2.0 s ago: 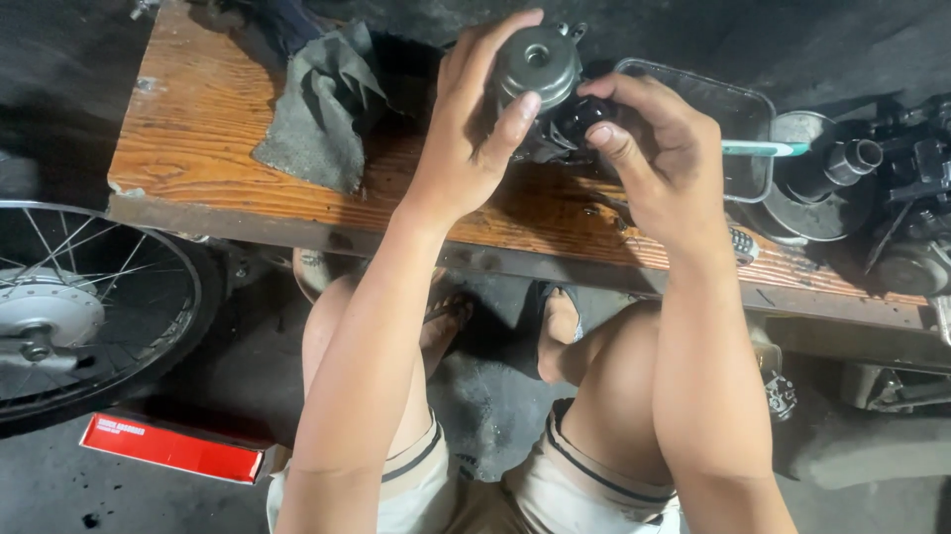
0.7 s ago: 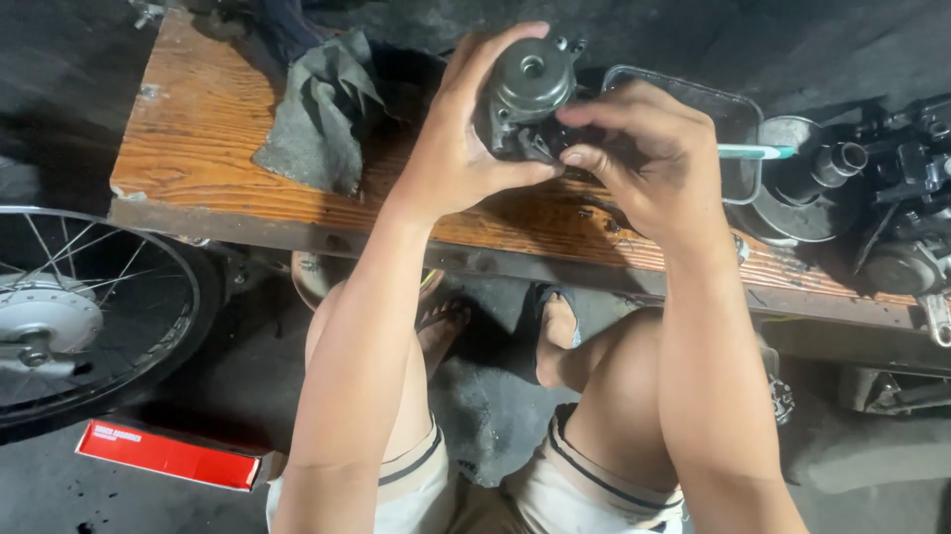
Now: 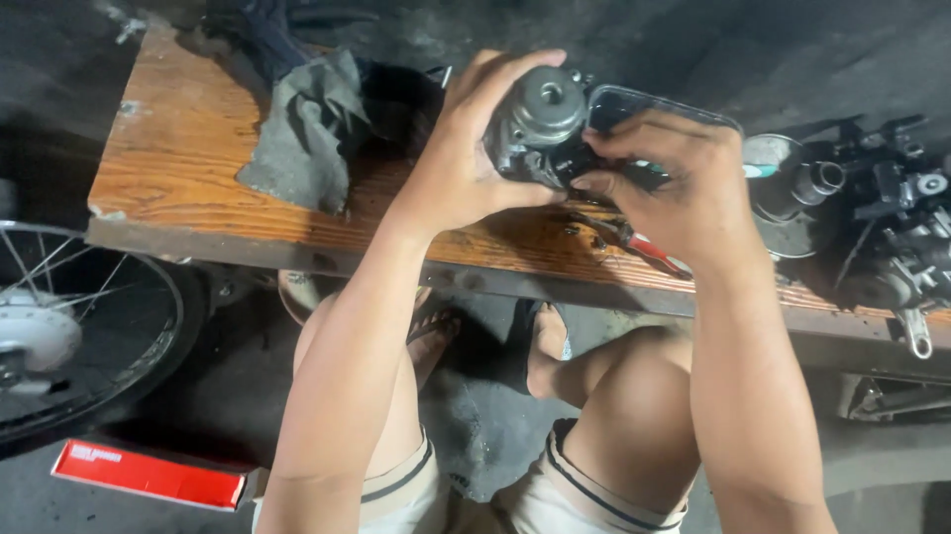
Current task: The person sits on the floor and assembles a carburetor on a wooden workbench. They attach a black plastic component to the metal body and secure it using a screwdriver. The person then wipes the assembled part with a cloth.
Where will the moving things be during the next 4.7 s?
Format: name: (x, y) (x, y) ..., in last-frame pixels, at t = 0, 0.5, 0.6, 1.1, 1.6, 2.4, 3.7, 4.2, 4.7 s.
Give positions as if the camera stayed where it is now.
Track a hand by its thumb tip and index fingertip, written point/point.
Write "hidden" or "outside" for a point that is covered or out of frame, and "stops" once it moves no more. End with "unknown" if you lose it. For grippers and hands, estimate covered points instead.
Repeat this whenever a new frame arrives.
metal carburetor body: (535, 122) (533, 120) (530, 121) (523, 114) (519, 105) (498, 145) (499, 150) (502, 155) (515, 132)
black plastic component: (572, 160) (570, 159) (567, 161) (561, 154) (560, 137) (551, 165) (555, 176) (555, 183) (558, 170)
left hand: (551, 206)/(553, 62) (548, 198)/(551, 63) (554, 199)/(550, 64) (555, 192)/(537, 58) (550, 176)/(519, 43) (539, 217)/(504, 79) (542, 223)/(499, 88) (539, 227)/(499, 97) (562, 211)/(487, 67)
right hand: (589, 185)/(596, 146) (577, 183)/(596, 143) (566, 185)/(588, 151) (566, 178)/(580, 137) (565, 163)/(581, 124) (561, 190)/(576, 169) (565, 202)/(580, 188) (559, 213)/(574, 195) (556, 199)/(580, 157)

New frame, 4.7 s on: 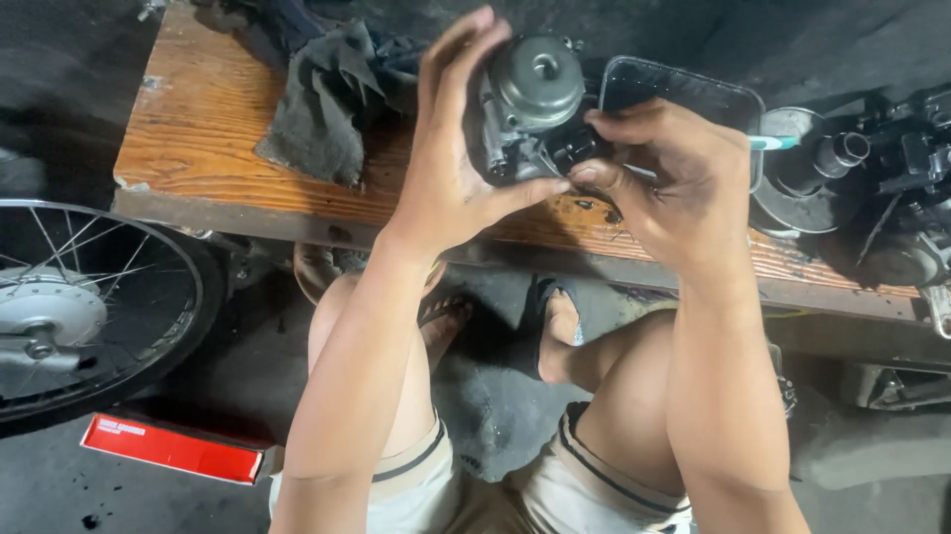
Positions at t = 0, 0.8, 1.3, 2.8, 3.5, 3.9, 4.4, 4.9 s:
stars-and-stripes screwdriver: (723, 227) (723, 227) (723, 227) (723, 227) (711, 207) (708, 258) (704, 255) (703, 248)
small metal screw: hidden hidden hidden hidden (654, 215) (654, 215) (654, 215) (673, 221)
left hand: (577, 188)/(504, 34) (570, 169)/(509, 52) (583, 184)/(533, 60) (566, 162)/(524, 54) (565, 158)/(530, 59) stops
right hand: (571, 174)/(597, 130) (575, 174)/(585, 135) (581, 171)/(588, 136) (657, 192)/(659, 160) (708, 229)/(713, 189) (729, 284)/(727, 249) (719, 276)/(718, 246) (714, 272)/(718, 236)

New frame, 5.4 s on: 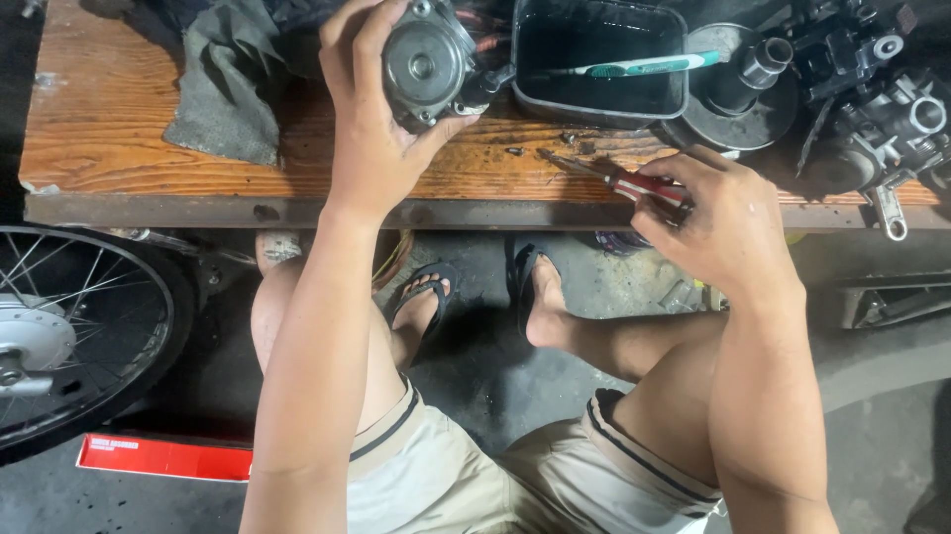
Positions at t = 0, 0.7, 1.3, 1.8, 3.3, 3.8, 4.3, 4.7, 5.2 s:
metal carburetor body: (428, 64) (402, 81) (392, 97) (388, 95) (388, 95) (388, 95) (388, 95) (384, 102) (413, 108)
black plastic component: (481, 88) (451, 90) (438, 103) (437, 103) (437, 103) (437, 103) (437, 103) (434, 111) (454, 145)
stars-and-stripes screwdriver: (632, 185) (629, 183) (626, 176) (607, 177) (598, 191) (591, 201) (582, 181) (582, 178) (577, 185)
small metal screw: (545, 153) (557, 142) (535, 147) (501, 152) (486, 165) (454, 190) (431, 168) (420, 167) (409, 175)
left hand: (485, 113)/(405, 14) (466, 113)/(353, 48) (441, 138)/(338, 57) (531, 186)/(503, 117) (491, 177)/(494, 150) (482, 197)/(491, 172) (458, 165)/(308, 70) (430, 145)/(329, 60) (420, 167)/(409, 44)
right hand: (646, 215)/(650, 173) (645, 210)/(648, 172) (644, 204)/(641, 162) (627, 205)/(626, 163) (617, 228)/(610, 174) (618, 231)/(605, 183) (610, 205)/(596, 166) (610, 204)/(595, 163) (601, 214)/(588, 169)

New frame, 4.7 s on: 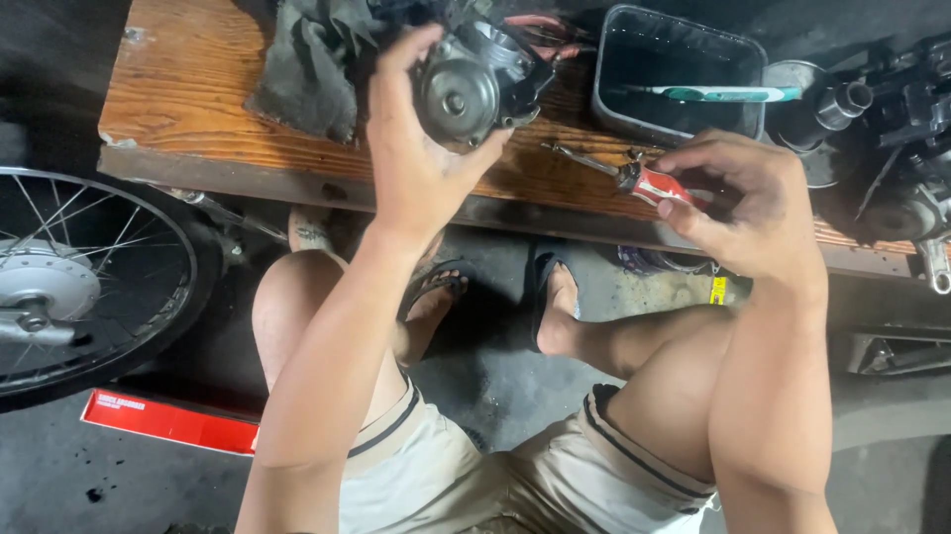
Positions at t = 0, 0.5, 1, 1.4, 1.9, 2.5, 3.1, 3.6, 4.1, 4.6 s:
metal carburetor body: (471, 85) (501, 94) (526, 106) (541, 108) (551, 86) (549, 80) (549, 73) (543, 69) (554, 67) (562, 72)
black plastic component: (520, 99) (535, 135) (548, 148) hidden hidden hidden hidden hidden hidden hidden
stars-and-stripes screwdriver: (649, 184) (644, 190) (636, 189) (638, 185) (656, 159) (658, 159) (668, 146) (663, 139) (679, 130) (684, 136)
small metal screw: (551, 145) (542, 158) (541, 163) (545, 158) (553, 138) (550, 136) hidden hidden hidden hidden
left hand: (502, 134)/(433, 35) (492, 153)/(514, 29) (496, 154)/(554, 44) (505, 149)/(571, 47) (512, 131)/(575, 37) (533, 146)/(590, 32) (534, 139)/(588, 31) (546, 156)/(574, 22) (558, 144)/(593, 19) (556, 149)/(605, 29)
right hand: (673, 212)/(663, 170) (664, 221)/(656, 175) (654, 223)/(646, 174) (654, 218)/(649, 171) (681, 185)/(693, 146) (685, 173)/(703, 156) (726, 166)/(764, 120) (779, 107)/(735, 141) (793, 158)/(815, 68) (791, 124)/(819, 72)

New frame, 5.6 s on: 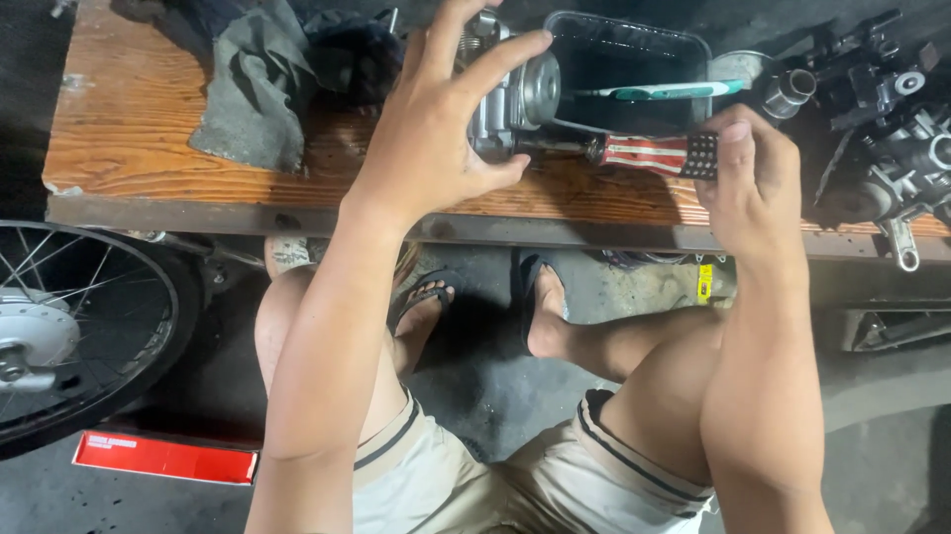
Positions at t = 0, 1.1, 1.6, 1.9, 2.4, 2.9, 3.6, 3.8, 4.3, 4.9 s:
right hand: (737, 120)/(698, 154) (730, 127)/(735, 108) (721, 149)/(694, 137) (749, 114)/(708, 139) (728, 174)/(725, 106) (723, 124)/(712, 141) (725, 140)/(708, 135) (713, 166)/(693, 124) (712, 133)/(694, 141) (686, 169)/(686, 122)

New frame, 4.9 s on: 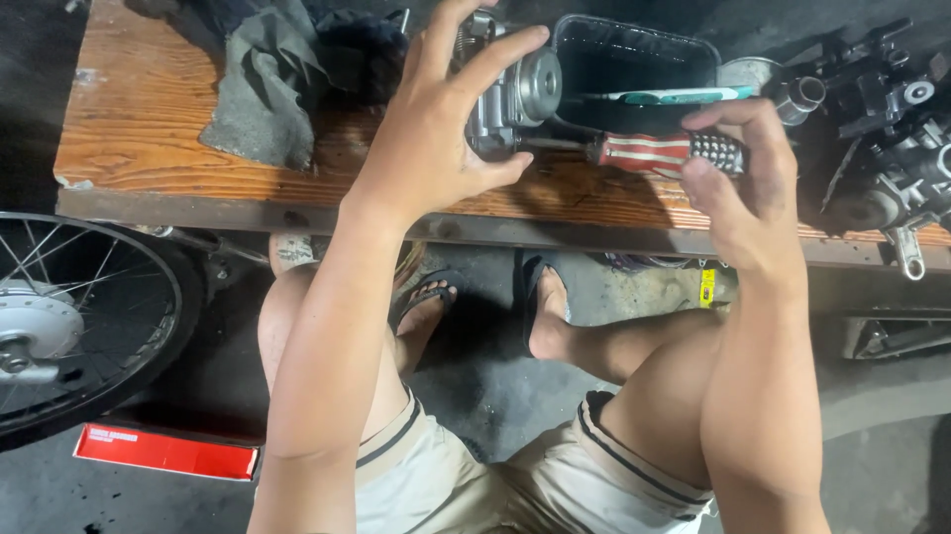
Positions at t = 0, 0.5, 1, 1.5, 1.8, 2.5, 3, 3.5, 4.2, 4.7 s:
metal carburetor body: (508, 86) (506, 89) (499, 88) (482, 72) (477, 70) (473, 72) stops
stars-and-stripes screwdriver: (627, 153) (623, 155) (625, 152) (685, 169) (665, 179) (643, 174) (656, 168) (675, 165) (666, 169) (628, 178)
left hand: (519, 162)/(539, 43) (517, 164)/(539, 50) (510, 163)/(529, 45) (509, 148)/(484, 24) (518, 136)/(478, 21) (505, 103)/(470, 24) (557, 169)/(545, 139) (566, 175)/(560, 143) (542, 170)/(550, 147) (487, 176)/(500, 152)
right hand: (695, 171)/(697, 124) (691, 158)/(676, 138) (703, 151)/(684, 133) (757, 166)/(740, 143) (734, 178)/(716, 151) (702, 170)/(693, 153) (731, 166)/(713, 144) (759, 164)/(736, 146) (741, 170)/(736, 142) (675, 203)/(689, 159)

